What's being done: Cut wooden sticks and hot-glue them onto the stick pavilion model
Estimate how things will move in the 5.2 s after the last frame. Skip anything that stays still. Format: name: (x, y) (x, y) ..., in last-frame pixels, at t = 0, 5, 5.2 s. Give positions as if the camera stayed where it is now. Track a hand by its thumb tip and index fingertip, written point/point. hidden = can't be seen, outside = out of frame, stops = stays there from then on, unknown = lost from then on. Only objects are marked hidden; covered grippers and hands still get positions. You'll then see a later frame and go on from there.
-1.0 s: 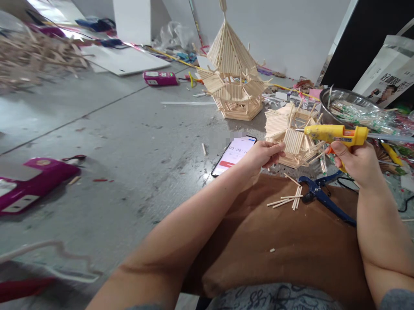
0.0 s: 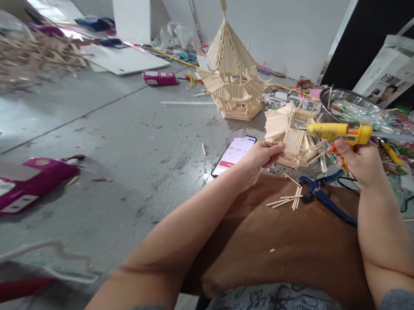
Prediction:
yellow hot glue gun: (340, 133) hidden (358, 131)
short wooden stick: (283, 143) (278, 144) (275, 145)
left hand: (284, 144)/(283, 156) (285, 145)/(277, 156) (277, 144)/(269, 154)

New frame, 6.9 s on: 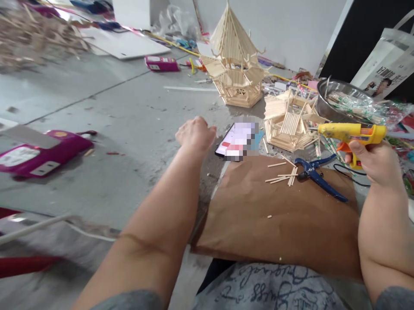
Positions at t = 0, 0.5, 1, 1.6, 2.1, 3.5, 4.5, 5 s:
short wooden stick: (213, 123) (219, 116) (274, 127) (269, 138) hidden hidden hidden hidden
short wooden stick: hidden hidden hidden hidden (291, 176) (292, 178) (278, 131) (279, 129)
left hand: (217, 126)/(208, 126) (219, 122)/(219, 125) (274, 129)/(273, 135) (272, 144)/(266, 148) (270, 163)/(269, 165) (288, 179)/(284, 182) (278, 134)/(279, 137) (278, 129)/(277, 133)

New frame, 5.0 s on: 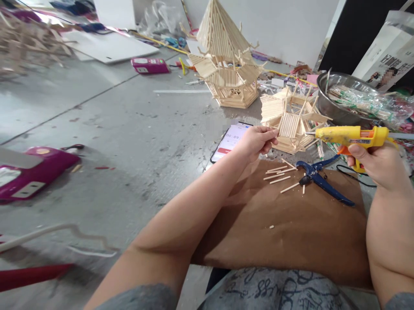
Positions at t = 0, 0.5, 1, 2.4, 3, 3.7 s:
left hand: (277, 132)/(276, 137) (277, 130)/(278, 134) (278, 130)/(277, 134) (270, 139)/(265, 142) (263, 169)/(263, 170) (270, 178)/(267, 179)

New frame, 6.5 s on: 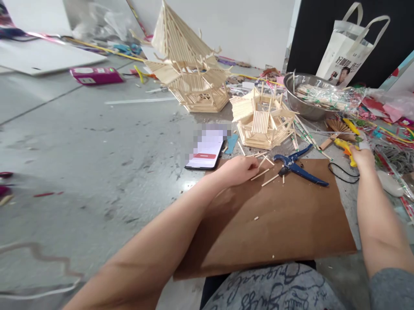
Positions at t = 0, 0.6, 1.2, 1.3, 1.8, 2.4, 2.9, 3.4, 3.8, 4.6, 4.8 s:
cut wooden stick: (283, 178) (283, 178) (282, 175) (282, 174) (280, 179) (280, 179) (277, 176) (276, 183) stops
cut wooden stick: (260, 175) (260, 175) (260, 175) (260, 175) (273, 182) hidden hidden hidden hidden hidden hidden
clear and green chopstick wrapper: hidden hidden hidden hidden hidden hidden hidden (305, 132) (307, 136) (317, 129) (327, 138)
long wooden chopstick: hidden hidden hidden hidden hidden hidden hidden hidden hidden (312, 128) (317, 143)
long wooden chopstick: hidden hidden hidden hidden hidden hidden hidden hidden hidden (312, 128) (317, 145)
left hand: (259, 169)/(254, 174) (262, 171)/(263, 174) (262, 175)/(260, 182) (263, 176)/(260, 183) (268, 183)/(264, 185) (249, 166)/(248, 171) (263, 176)/(259, 179) (259, 170)/(254, 175) (264, 171)/(262, 175) (276, 186)/(277, 184) (276, 183)/(279, 169)
right hand: (347, 146)/(349, 148) (308, 161)/(308, 161) (290, 176)/(291, 177) (291, 176)/(291, 178) (288, 182)/(290, 184) (290, 183)/(291, 186) (285, 182)/(284, 183) (315, 137)/(315, 137) (314, 141)/(315, 142) (327, 128)/(328, 128) (352, 121)/(348, 125)

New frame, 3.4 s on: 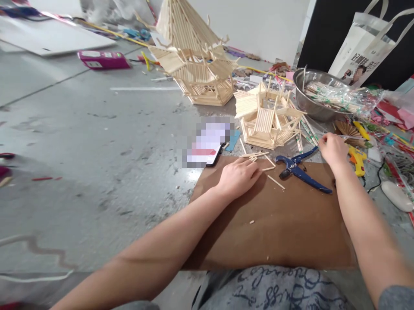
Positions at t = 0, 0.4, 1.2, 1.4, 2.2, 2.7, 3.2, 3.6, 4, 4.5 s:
clear and green chopstick wrapper: (312, 134) (313, 138) (325, 132) (337, 145) (288, 162) (291, 165) (269, 151) (280, 167) (271, 192) (271, 192)
long wooden chopstick: hidden hidden (320, 130) (325, 149) (292, 159) (296, 161) (355, 139) (285, 171) (289, 157) (250, 128)
long wooden chopstick: hidden hidden (320, 131) (325, 151) (292, 160) (296, 163) (355, 141) (286, 173) (288, 166) (300, 171)
left hand: (260, 171)/(254, 175) (266, 173)/(263, 176) (276, 189)/(278, 187) (277, 188)/(281, 173) (275, 182)/(269, 195) (276, 180)/(272, 194) (257, 160)/(249, 164) (274, 179)/(276, 167) (270, 174)/(267, 187) (250, 153)/(252, 158)
right hand: (322, 140)/(322, 140) (320, 144)/(321, 145) (337, 132)/(337, 132) (369, 129)/(363, 132) (282, 164)/(276, 170) (318, 140)/(311, 146) (405, 114)/(378, 121) (315, 139)/(308, 144) (319, 137)/(310, 141) (324, 134)/(316, 142)

